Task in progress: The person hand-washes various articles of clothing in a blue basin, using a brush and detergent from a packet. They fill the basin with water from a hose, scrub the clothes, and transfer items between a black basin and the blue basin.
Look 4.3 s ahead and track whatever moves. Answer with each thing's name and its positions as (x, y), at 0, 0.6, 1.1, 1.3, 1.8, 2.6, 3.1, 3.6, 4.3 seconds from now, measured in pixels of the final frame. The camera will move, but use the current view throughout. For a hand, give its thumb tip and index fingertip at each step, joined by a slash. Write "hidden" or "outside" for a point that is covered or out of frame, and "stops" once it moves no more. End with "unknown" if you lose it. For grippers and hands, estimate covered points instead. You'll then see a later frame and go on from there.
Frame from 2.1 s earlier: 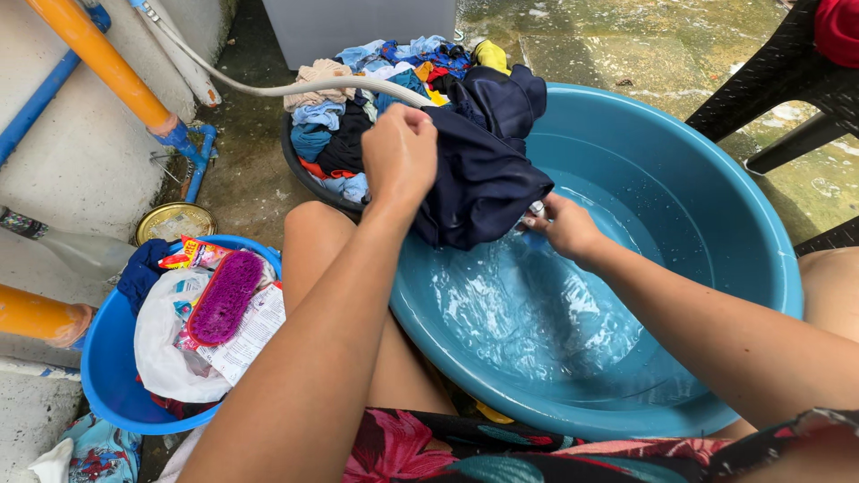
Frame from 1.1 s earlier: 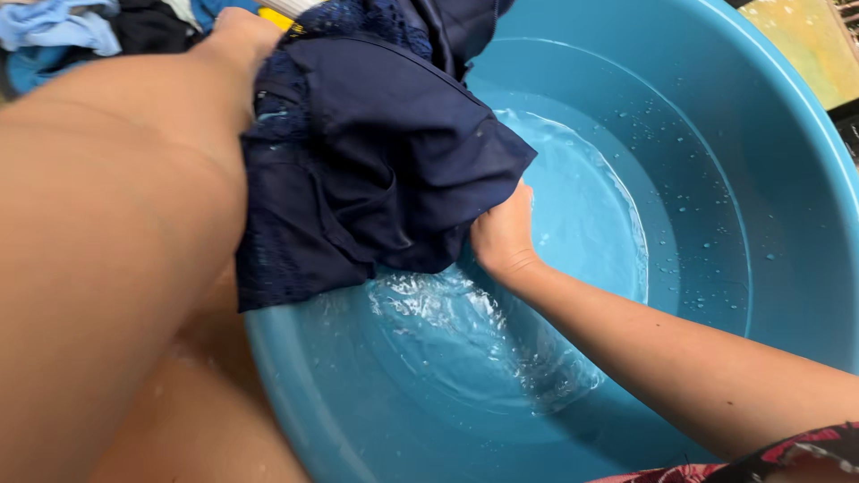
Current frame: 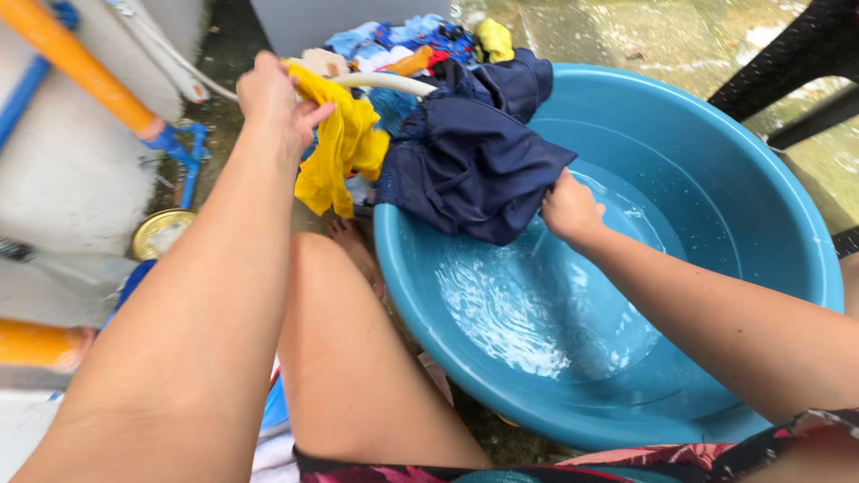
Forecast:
yellow garment: (338, 145) outside (453, 126) (440, 111) (423, 142) stops
white hose with blue nozzle: (403, 85) (581, 197) (583, 208) (592, 207) stops
purple scrub brush: (220, 321) (220, 321) (220, 321) (220, 321) (220, 321) (220, 321) (220, 321) (220, 321) (224, 280)
left hand: (275, 56)/(293, 64) (295, 9)/(306, 5) (405, 126)/(376, 102) (456, 160)/(442, 147) (512, 396)/(514, 381) (527, 247)/(556, 263) (557, 247)/(553, 253) (560, 250)/(563, 253) (236, 280)/(218, 268)
right hand: (547, 189)/(550, 170) (569, 189)/(558, 174) (564, 186)/(582, 160) (582, 173)/(618, 138) (569, 398)/(561, 325) (576, 220)/(567, 228) (573, 263)/(561, 266) (580, 252)/(567, 265) (318, 228)/(298, 209)

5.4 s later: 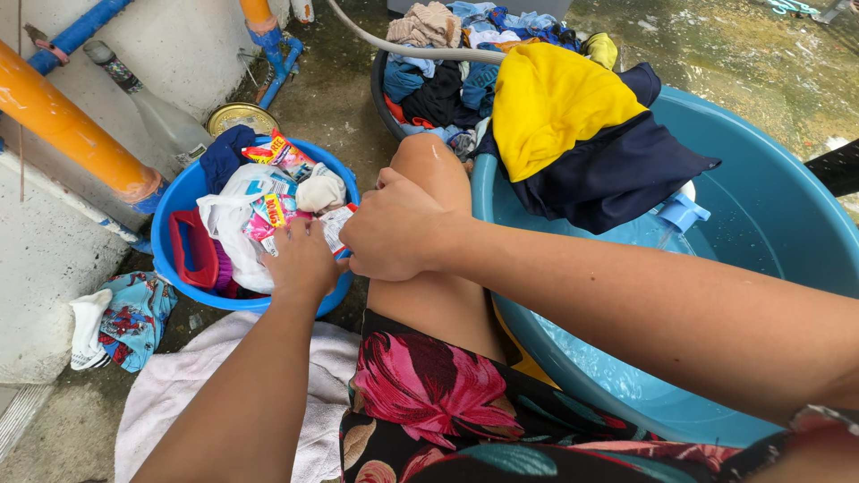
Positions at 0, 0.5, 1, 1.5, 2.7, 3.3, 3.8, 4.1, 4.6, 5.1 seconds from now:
twin Surf detergent packet: (333, 228) (268, 200) (219, 224) (273, 268) (273, 268) (273, 268) (273, 268) (273, 268) (273, 268) (259, 249)
small opened Surf sachet: (279, 154) (279, 154) (279, 154) (287, 157) (238, 139) (687, 186) (695, 232) (598, 133) (229, 210) (210, 224)
left hand: (347, 266)/(316, 232) (229, 194)/(245, 188) (176, 178)/(181, 171) (295, 193)/(289, 172) (219, 179)/(216, 185) (649, 165)/(692, 115) (628, 237)/(656, 202) (521, 134)/(502, 108) (241, 231)/(186, 210) (262, 244)/(248, 233)
right hand: (358, 263)/(378, 254) (345, 237)/(340, 215) (366, 243)/(366, 229) (354, 209)/(345, 188) (364, 166)/(363, 144) (683, 203)/(668, 195) (698, 245)/(693, 226) (630, 188)/(645, 140) (356, 203)/(334, 157) (348, 217)/(337, 191)

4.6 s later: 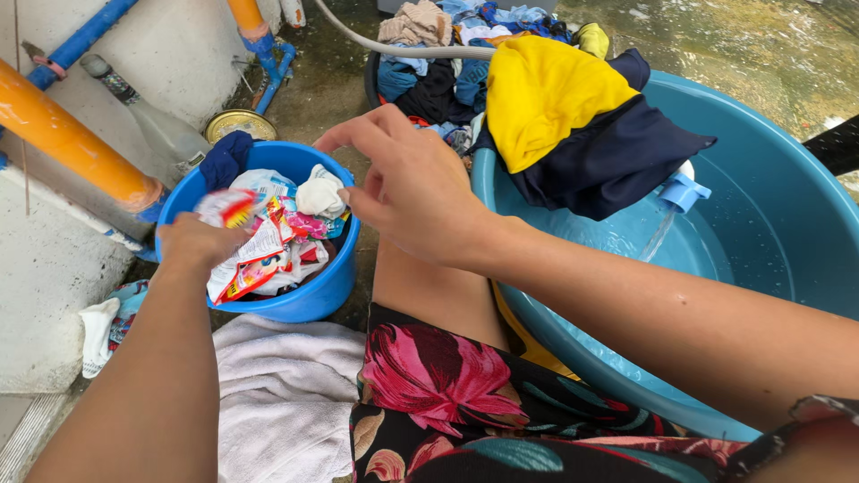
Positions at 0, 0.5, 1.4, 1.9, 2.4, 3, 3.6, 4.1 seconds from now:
twin Surf detergent packet: (251, 262) (257, 243) (223, 104) (700, 17) (679, 237) (609, 343) (607, 367) (607, 367)
small opened Surf sachet: (228, 209) (210, 226) stops
left hand: (242, 231)/(187, 212) (262, 241)/(247, 231) (153, 40)/(160, 20) outside (656, 148)/(654, 178) (572, 257)/(551, 242) (604, 226)/(659, 250) (585, 226)/(608, 232)
right hand: (350, 193)/(326, 148) (344, 210)/(332, 184) (322, 160)/(327, 122) outside (695, 186)/(676, 197) (587, 300)/(582, 272) (618, 207)/(601, 204) (604, 246)/(578, 259)

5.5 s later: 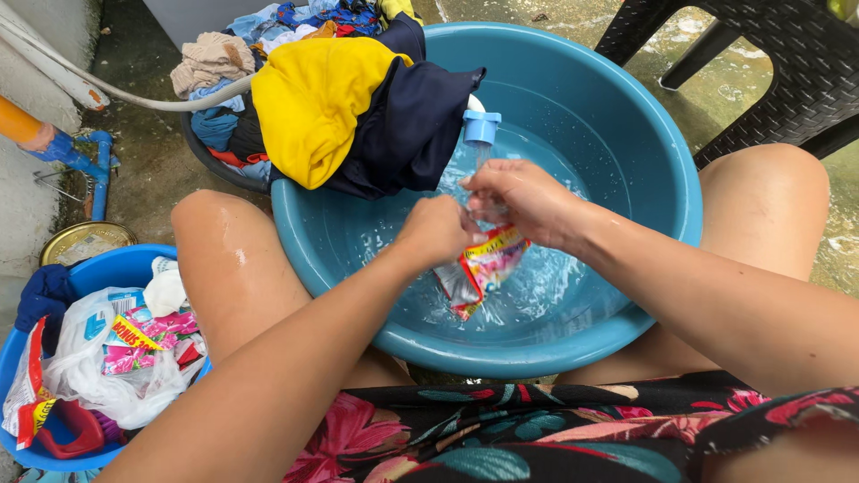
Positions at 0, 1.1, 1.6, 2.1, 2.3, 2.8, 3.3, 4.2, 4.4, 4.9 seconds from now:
twin Surf detergent packet: (483, 264) (472, 258) (472, 253) (470, 244) (477, 232) (521, 177) (523, 207) (559, 185) (592, 167) (629, 167)
left hand: (487, 241)/(472, 236) (465, 210)/(459, 213) (443, 205)/(452, 214) (406, 181)/(408, 185) (390, 176)/(398, 184) (468, 189)/(503, 188) (495, 214)/(533, 194) (540, 202)/(579, 173) (564, 185)/(605, 156) (589, 180)/(629, 155)
right hand: (470, 182)/(473, 189) (477, 221)/(476, 217) (465, 202)/(467, 201) (464, 215)/(472, 215) (475, 199)/(481, 198) (504, 104)/(498, 110) (492, 173)/(504, 177) (522, 155)/(533, 142) (555, 132)/(562, 121) (605, 108)/(613, 98)

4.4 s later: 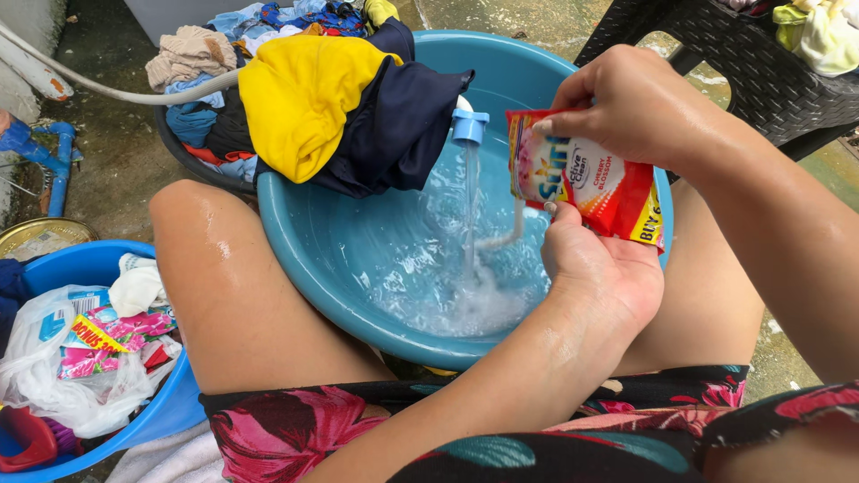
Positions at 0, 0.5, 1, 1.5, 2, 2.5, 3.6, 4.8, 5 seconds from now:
twin Surf detergent packet: (584, 174) (617, 177) (603, 141) (541, 52) outside (116, 319) (108, 331) stops
left hand: (555, 192)/(594, 166) (578, 188)/(616, 167) (562, 160)/(555, 154) (481, 66)/(485, 39) outside (132, 337)/(115, 338) (435, 211)/(461, 205) (426, 206)/(432, 207) (418, 209)/(407, 209)
right hand: (549, 140)/(555, 130) (597, 119)/(603, 111) (632, 124)/(625, 130) (564, 72)/(538, 46) (20, 96)/(11, 53) (137, 226)/(112, 194) (517, 54)/(469, 76) (490, 192)/(504, 179) (458, 321)/(426, 296)

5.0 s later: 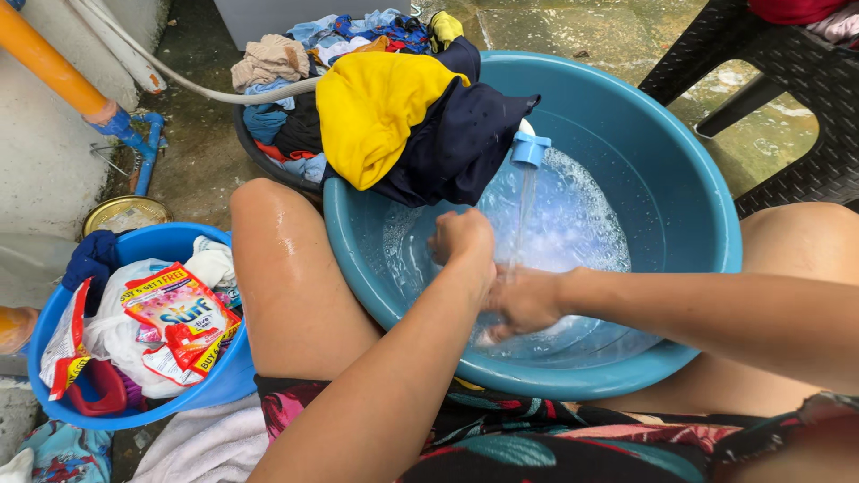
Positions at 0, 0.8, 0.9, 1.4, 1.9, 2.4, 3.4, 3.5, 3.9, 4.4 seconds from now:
left hand: (466, 223)/(454, 221) (479, 228)/(449, 231) (482, 230)/(449, 233) (474, 231)/(444, 234) (463, 227)/(442, 239) (454, 229)/(431, 235) (510, 286)/(513, 279) (483, 250)/(477, 236) (476, 244)/(479, 223) (484, 257)/(484, 220)
right hand: (498, 337)/(467, 309) (498, 296)/(478, 262) (521, 322)/(480, 293) (524, 278)/(494, 251) (511, 252)/(510, 232) (485, 276)/(472, 264) (547, 266)/(546, 219) (549, 275)/(538, 226) (553, 264)/(544, 225) (540, 254)/(551, 218)

